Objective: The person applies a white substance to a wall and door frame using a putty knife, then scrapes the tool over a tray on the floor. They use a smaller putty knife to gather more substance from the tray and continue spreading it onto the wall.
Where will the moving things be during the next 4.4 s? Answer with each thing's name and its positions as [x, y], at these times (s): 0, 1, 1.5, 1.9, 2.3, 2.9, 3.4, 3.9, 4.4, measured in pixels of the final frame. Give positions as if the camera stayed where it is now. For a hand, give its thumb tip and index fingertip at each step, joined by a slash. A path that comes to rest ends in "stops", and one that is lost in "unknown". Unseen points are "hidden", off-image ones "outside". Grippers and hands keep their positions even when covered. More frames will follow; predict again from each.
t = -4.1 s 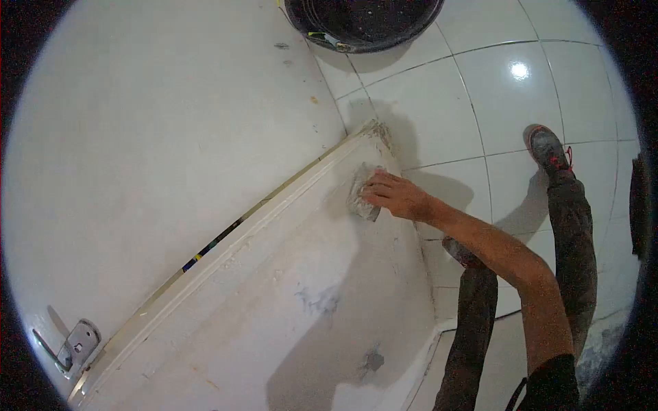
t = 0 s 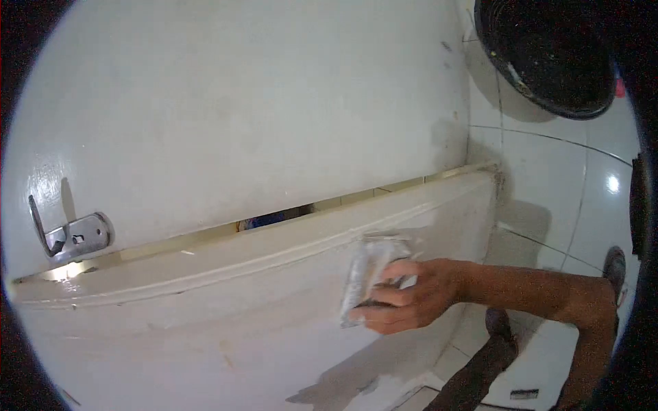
rectangular plastering trowel: hidden hidden hidden hidden [454, 404] hidden hidden outside outside

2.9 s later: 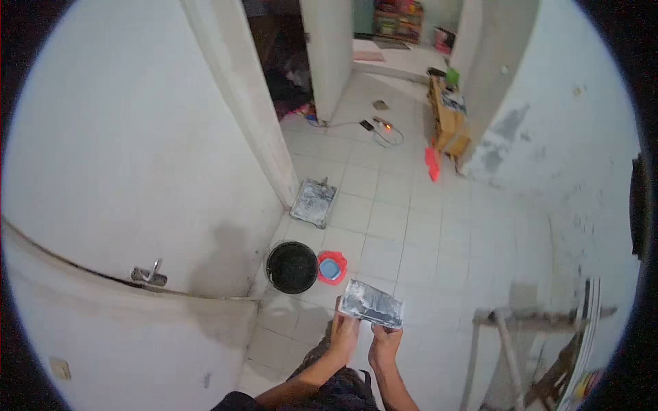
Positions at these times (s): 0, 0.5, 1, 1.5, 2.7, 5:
rectangular plastering trowel: [371, 304] [330, 223] [306, 203] [316, 213] [340, 203] hidden
small black-handled putty knife: [323, 186] [323, 186] [323, 186] [321, 188] [316, 191] [295, 169]
left hand: [351, 312]/[348, 301] [310, 227]/[324, 217] [295, 207]/[299, 203] [309, 216]/[312, 214] [332, 207]/[335, 203] unknown
right hand: [370, 326]/[379, 312] [414, 239]/[415, 241] [346, 156]/[350, 156] [327, 184]/[321, 183] [318, 190]/[317, 190] [300, 167]/[296, 166]

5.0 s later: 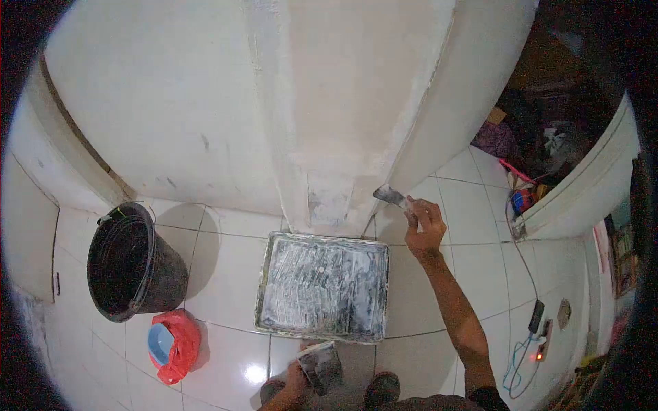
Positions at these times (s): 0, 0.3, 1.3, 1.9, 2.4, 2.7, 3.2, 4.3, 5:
rectangular plastering trowel: hidden hidden [313, 356] [303, 351] [290, 346] [280, 341] [279, 348] [285, 352] [292, 356]
small black-handled putty knife: [399, 200] [395, 218] [424, 245] [345, 356] [390, 349] [364, 364] [357, 378] stops
right hand: [412, 214]/[411, 201] [407, 227]/[405, 215] [413, 249]/[414, 242] [361, 354]/[361, 345] [391, 338]/[384, 338] [380, 364]/[377, 361] [371, 378]/[367, 377] stops

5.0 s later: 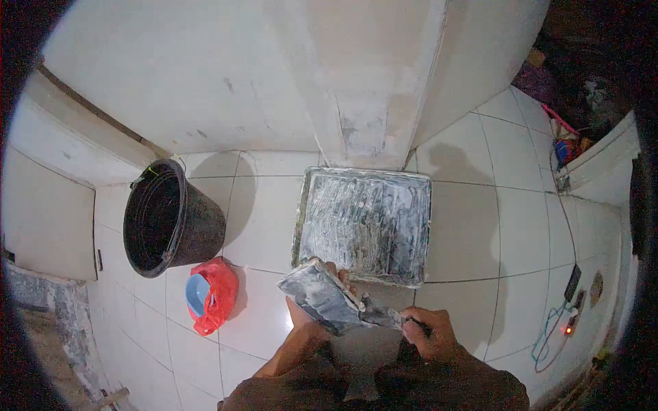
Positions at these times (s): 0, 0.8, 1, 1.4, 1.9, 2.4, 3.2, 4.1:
rectangular plastering trowel: [322, 296] [328, 298] [330, 298] [345, 307] [343, 311] [354, 315] [358, 310] [354, 308]
small black-handled putty knife: [392, 320] [388, 311] [388, 310] [392, 299] [416, 284] [413, 281] [405, 277] [398, 296]
left hand: [300, 270]/[316, 271] [304, 271]/[320, 269] [305, 272]/[322, 271] [331, 279]/[347, 279] [333, 284]/[350, 287] [343, 293]/[349, 296] [334, 283]/[349, 287] [340, 283]/[358, 289]
right hand: [405, 326]/[401, 320] [398, 320]/[396, 314] [397, 322]/[395, 314] [405, 308]/[402, 302] [432, 288]/[428, 280] [431, 292]/[430, 278] [421, 293]/[423, 275] [414, 307]/[413, 290]

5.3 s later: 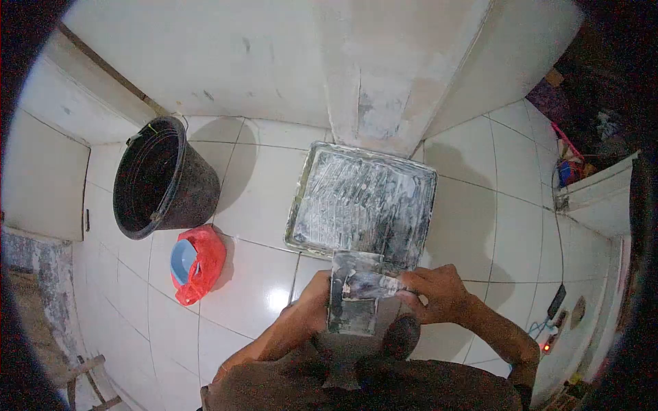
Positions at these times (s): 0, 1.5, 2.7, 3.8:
rectangular plastering trowel: [354, 295] [350, 288] [340, 285] [329, 274]
small black-handled putty knife: [383, 285] [400, 256] [375, 288] [393, 294]
left hand: [345, 270]/[365, 280] [339, 267]/[361, 272] [328, 258]/[351, 265] [320, 250]/[323, 245]
right hand: [405, 297]/[402, 281] [412, 269]/[414, 259] [390, 291]/[386, 287] [408, 309]/[405, 294]

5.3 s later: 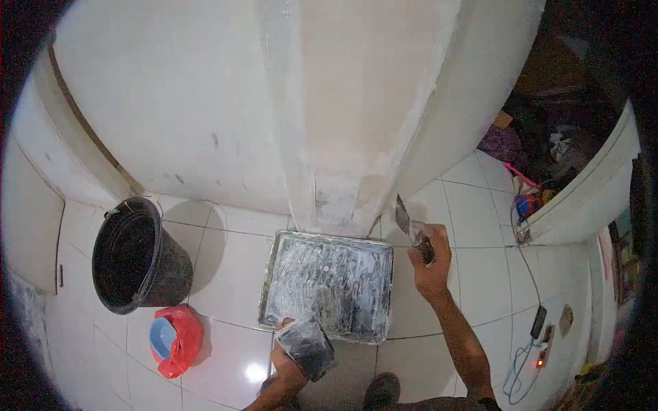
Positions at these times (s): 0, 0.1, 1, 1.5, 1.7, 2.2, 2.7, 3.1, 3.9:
small black-handled putty knife: [412, 229] [405, 223] [389, 206] [387, 203] [404, 208] [407, 206] [400, 200] stops
left hand: [280, 330]/[296, 322] [279, 329]/[295, 322] [286, 325]/[302, 324] [284, 328]/[301, 326] [284, 331]/[301, 326] [280, 337]/[292, 327] [275, 338]/[289, 330] [277, 344]/[289, 337] [290, 337]/[290, 333]
right hand: [411, 248]/[417, 226] [408, 240]/[414, 220] [411, 218]/[407, 205] [411, 219]/[406, 208] [418, 225]/[411, 208] [424, 221]/[417, 205] [426, 213]/[420, 198] [422, 218]/[418, 200] [425, 214]/[420, 196]

